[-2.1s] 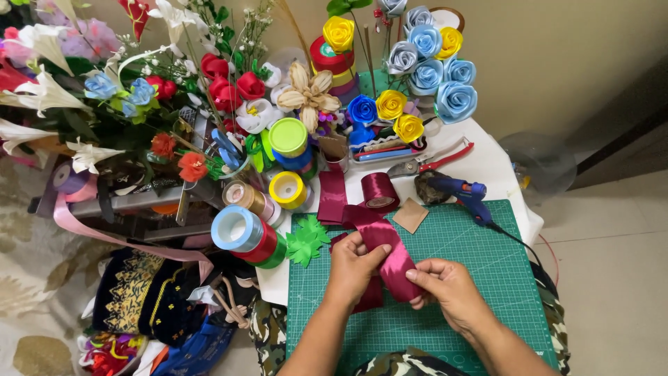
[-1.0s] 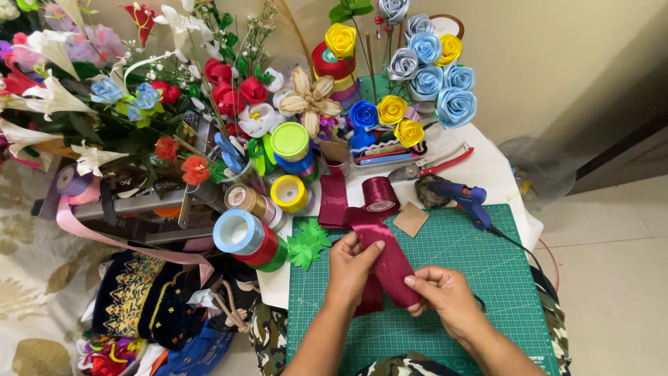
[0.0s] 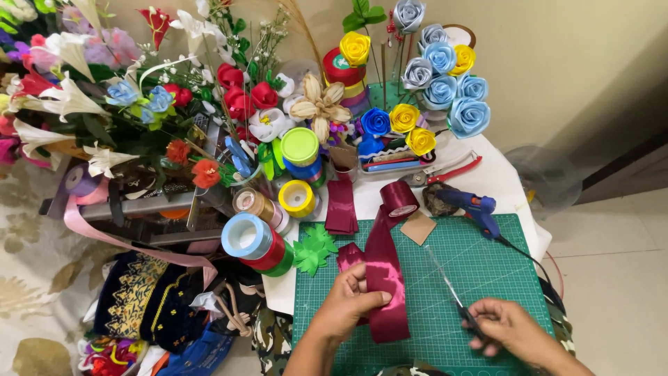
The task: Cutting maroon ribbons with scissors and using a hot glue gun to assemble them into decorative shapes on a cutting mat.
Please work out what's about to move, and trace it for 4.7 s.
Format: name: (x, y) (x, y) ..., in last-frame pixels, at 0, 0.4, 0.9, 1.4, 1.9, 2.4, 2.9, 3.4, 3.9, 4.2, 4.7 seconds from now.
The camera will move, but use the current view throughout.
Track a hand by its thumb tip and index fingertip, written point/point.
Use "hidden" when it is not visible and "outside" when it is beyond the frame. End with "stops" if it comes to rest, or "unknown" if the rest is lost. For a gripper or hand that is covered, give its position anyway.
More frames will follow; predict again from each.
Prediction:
maroon ribbon strip: (387, 310) (379, 324) (371, 333) (368, 333) (367, 333) (366, 332) (366, 335) (368, 341) (356, 334) (363, 313) (381, 323)
black-handled scissors: (459, 304) (444, 321) (431, 322) (427, 316) (426, 314) (426, 314) (426, 315) (420, 314) (444, 305) (454, 309) (464, 320)
left hand: (391, 299)/(389, 274) (384, 317)/(388, 291) (379, 322)/(385, 295) (380, 324)/(385, 299) (380, 325)/(385, 300) (378, 324)/(383, 301) (379, 326)/(381, 307) (381, 329)/(383, 309) (361, 322)/(367, 291) (358, 285)/(356, 263) (359, 256)/(343, 230)
right hand: (472, 322)/(465, 321) (468, 349)/(444, 351) (448, 340)/(436, 337) (441, 326)/(436, 331) (441, 328)/(439, 329) (444, 330)/(448, 327) (445, 330)/(448, 326) (436, 329)/(439, 322) (461, 319)/(470, 319) (475, 334)/(473, 316) (386, 264)/(390, 230)

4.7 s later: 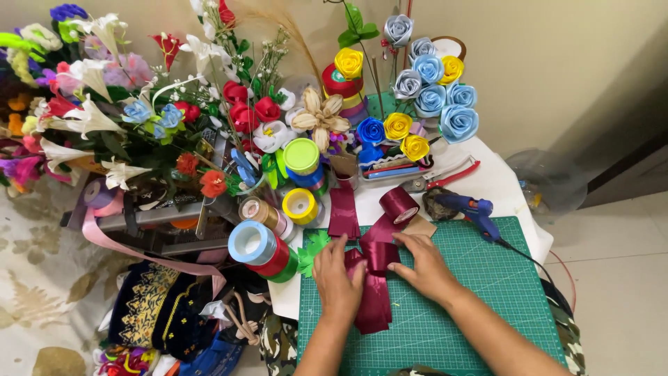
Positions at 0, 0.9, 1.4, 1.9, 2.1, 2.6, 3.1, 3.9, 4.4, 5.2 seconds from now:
maroon ribbon roll: (399, 205) (388, 201) (412, 286) (416, 292) (416, 289) (409, 292) (391, 295) (388, 285) (393, 292) (393, 283)
black-handled scissors: (461, 316) (474, 332) stops
left hand: (362, 260)/(345, 235) (393, 214)/(378, 186) (409, 313)/(411, 247) (412, 322)/(409, 258) (416, 316)/(412, 256) (412, 353)/(405, 239) (339, 278)/(376, 248) (334, 258)/(370, 238) (373, 305)/(395, 248) (330, 257)/(364, 237)
right hand: (389, 267)/(393, 234) (401, 335)/(402, 312) (454, 278)/(436, 260) (443, 286)/(442, 256) (443, 291)/(433, 258) (426, 304)/(425, 296) (409, 305)/(406, 297) (405, 292)/(399, 284) (406, 293)/(402, 287) (405, 290)/(399, 268)

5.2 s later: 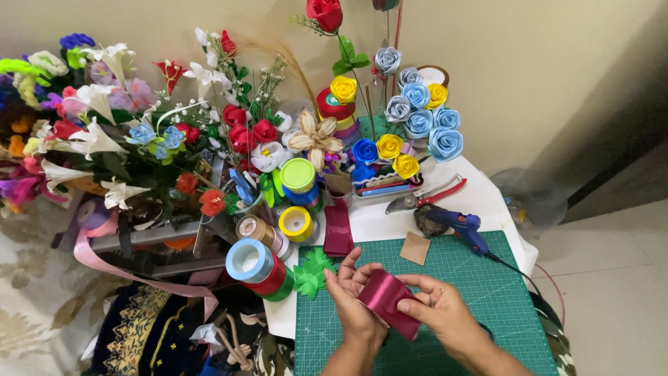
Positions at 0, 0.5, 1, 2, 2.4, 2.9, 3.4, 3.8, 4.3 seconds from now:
maroon ribbon roll: (386, 296) (394, 309) (360, 292) (370, 284) (380, 297) (377, 299) (377, 301) stops
blue hot glue gun: (458, 222) (458, 222) (458, 222) (471, 289) (462, 301) (459, 326) (451, 341) (430, 363) (425, 365)
left hand: (325, 272)/(358, 252) (401, 307)/(402, 274) (344, 284)/(365, 260) (351, 275)/(382, 253) (367, 288)/(376, 254) (361, 295)/(365, 249) (363, 300)/(366, 250) stops
right hand: (398, 303)/(392, 282) (404, 316)/(398, 308) (460, 264)/(468, 250) (464, 306)/(459, 292) (454, 319)/(455, 307) (449, 343)/(454, 328) (445, 362)/(447, 330) outside/(436, 352) outside/(434, 352)

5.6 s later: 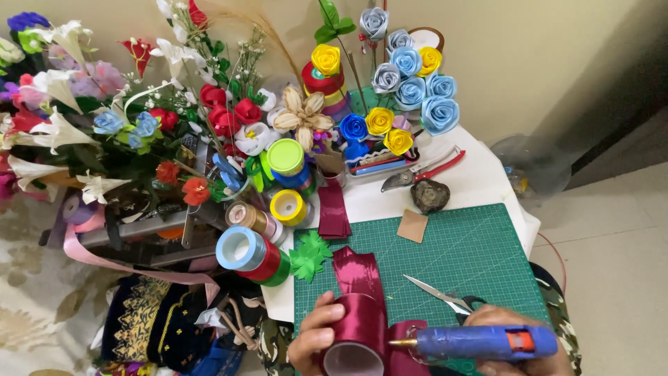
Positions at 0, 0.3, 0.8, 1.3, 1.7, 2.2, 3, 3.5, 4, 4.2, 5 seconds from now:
maroon ribbon roll: (356, 336) (356, 327) (356, 324) (357, 323) (357, 323) (344, 295) (372, 281) (377, 290) (380, 287) (387, 291) (284, 201)
blue hot glue gun: (485, 343) (481, 344) (479, 339) (479, 338) (479, 338) (496, 216) (471, 194) (471, 194) (471, 194) (471, 194) (473, 189)
left hand: (361, 351)/(330, 337) (323, 355)/(327, 326) (302, 364)/(327, 323) (304, 361)/(328, 324) (330, 363)/(304, 358) (355, 319)/(286, 281) (361, 280)/(330, 255) (372, 286)/(338, 257) (378, 285)/(350, 255) (380, 285)/(361, 261) (301, 207)/(256, 189)
right hand: (479, 363)/(469, 325) (468, 363)/(464, 325) (467, 356)/(465, 325) (464, 354)/(464, 323) (465, 354)/(464, 323) (483, 232)/(496, 230) (479, 259)/(502, 219) (408, 319)/(380, 261) (402, 331)/(389, 262) (437, 285)/(421, 239) (477, 211)/(487, 210)

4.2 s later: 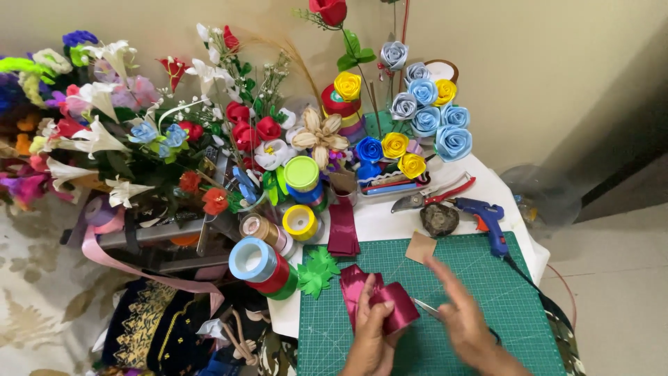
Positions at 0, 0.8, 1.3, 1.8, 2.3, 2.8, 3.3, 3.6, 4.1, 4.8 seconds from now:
maroon ribbon roll: (395, 307) (298, 212) stops
blue hot glue gun: (483, 214) (482, 212) (474, 211) stops
light blue ribbon roll: (253, 260) (253, 260) (253, 260) (253, 260) (253, 260) (251, 256) (209, 279) (203, 297) (263, 274) (267, 274)
red ribbon roll: (272, 278) (272, 278) (272, 278) (272, 278) (272, 278) (272, 278) (263, 267) (270, 261) (367, 283) (423, 354)
left hand: (388, 300)/(370, 275) (313, 219)/(273, 198) (315, 213)/(265, 206) (311, 218)/(263, 216) (335, 255)/(282, 250) (276, 263)/(201, 260) (232, 280)/(151, 300) (221, 294)/(146, 322) (285, 279)/(224, 275) outside/(398, 326)
right hand: (446, 302)/(431, 256) (486, 234)/(496, 234) (485, 232)/(495, 224) (481, 234)/(488, 223) (485, 234)/(497, 218) (339, 277)/(343, 244) (256, 298)/(275, 241) (261, 285)/(279, 242) (368, 300)/(373, 264) outside/(437, 335)

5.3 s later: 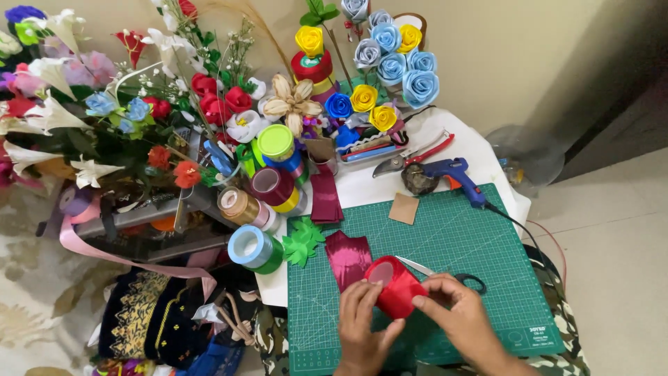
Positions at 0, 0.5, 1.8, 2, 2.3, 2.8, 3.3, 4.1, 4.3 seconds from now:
red ribbon roll: (395, 286) (414, 298) (362, 200) (371, 198) (365, 193) (361, 189) (356, 182) (351, 183) (350, 182)
left hand: (405, 314)/(380, 285) (431, 320)/(403, 284) (371, 211)/(359, 184) (372, 201)/(356, 183) (348, 197)/(350, 191) (368, 191)/(345, 191) (355, 187)/(350, 160) (324, 195)/(316, 180) (331, 205)/(316, 194)
right hand: (417, 298)/(418, 294) (432, 294)/(435, 295) (418, 242)/(417, 238) (418, 244)/(417, 239) (406, 224)/(404, 222) (387, 192)/(385, 193) (386, 210)/(385, 209) (374, 184)/(374, 175) (359, 184)/(361, 166)

